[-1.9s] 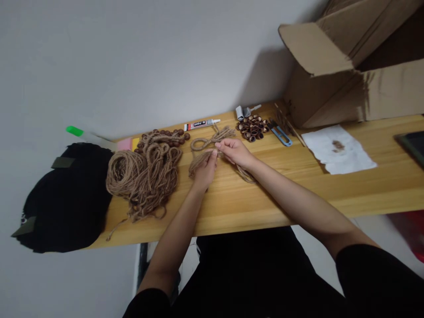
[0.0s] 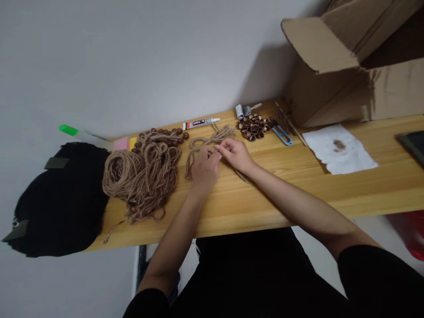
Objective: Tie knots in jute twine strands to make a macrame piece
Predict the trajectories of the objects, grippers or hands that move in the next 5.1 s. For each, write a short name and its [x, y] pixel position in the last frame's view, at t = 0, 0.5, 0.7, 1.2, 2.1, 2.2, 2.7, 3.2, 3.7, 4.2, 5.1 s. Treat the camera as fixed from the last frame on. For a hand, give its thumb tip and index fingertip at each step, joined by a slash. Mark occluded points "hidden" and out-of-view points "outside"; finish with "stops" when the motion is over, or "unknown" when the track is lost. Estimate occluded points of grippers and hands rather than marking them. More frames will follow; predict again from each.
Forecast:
right hand: [215, 146]/[221, 153] [218, 141]/[226, 153] [217, 142]/[226, 154] [215, 145]/[224, 157] [217, 142]/[224, 152] [216, 142]/[223, 152] [217, 141]/[223, 152] [214, 145]/[219, 151] [215, 144]/[218, 150] [226, 132]/[221, 146] [214, 148]/[219, 147]

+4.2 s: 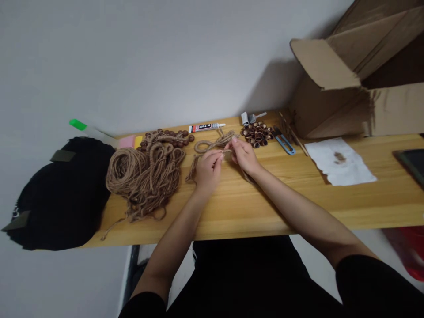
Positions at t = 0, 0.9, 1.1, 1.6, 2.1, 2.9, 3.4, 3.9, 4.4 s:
right hand: [233, 138]/[226, 151] [220, 152]/[225, 152] [218, 153]/[226, 153] [221, 153]/[221, 154] [222, 154]/[219, 153] [222, 154]/[221, 154] [223, 152]/[220, 150] stops

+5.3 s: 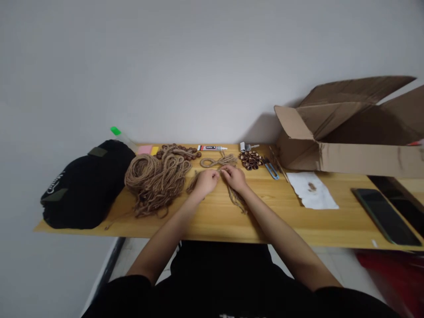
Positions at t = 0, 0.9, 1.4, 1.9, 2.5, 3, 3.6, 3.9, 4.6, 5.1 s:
left hand: [216, 176]/[219, 180] [218, 176]/[219, 177] [219, 169]/[217, 172] [219, 166]/[216, 171] [220, 170]/[217, 172] [223, 168]/[222, 169] [222, 171]/[221, 172] [219, 171]/[219, 173] stops

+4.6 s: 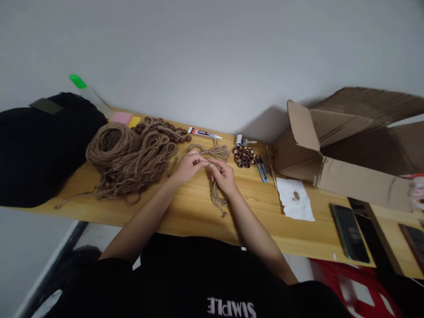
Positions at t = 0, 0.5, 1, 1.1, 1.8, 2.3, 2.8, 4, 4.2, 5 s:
left hand: [207, 163]/[207, 165] [208, 163]/[206, 166] [206, 163]/[207, 162] [205, 163]/[208, 160] [210, 164]/[211, 165] [209, 164]/[211, 168] [210, 167]/[210, 168] [160, 169]/[156, 172] [152, 168]/[148, 171] [134, 163]/[126, 163]

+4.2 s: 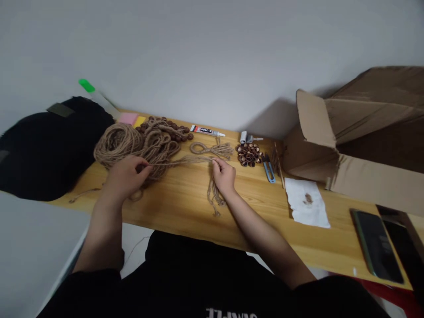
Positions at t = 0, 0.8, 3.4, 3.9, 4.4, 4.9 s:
left hand: [152, 166]/[149, 169] [130, 162]/[126, 162] unknown

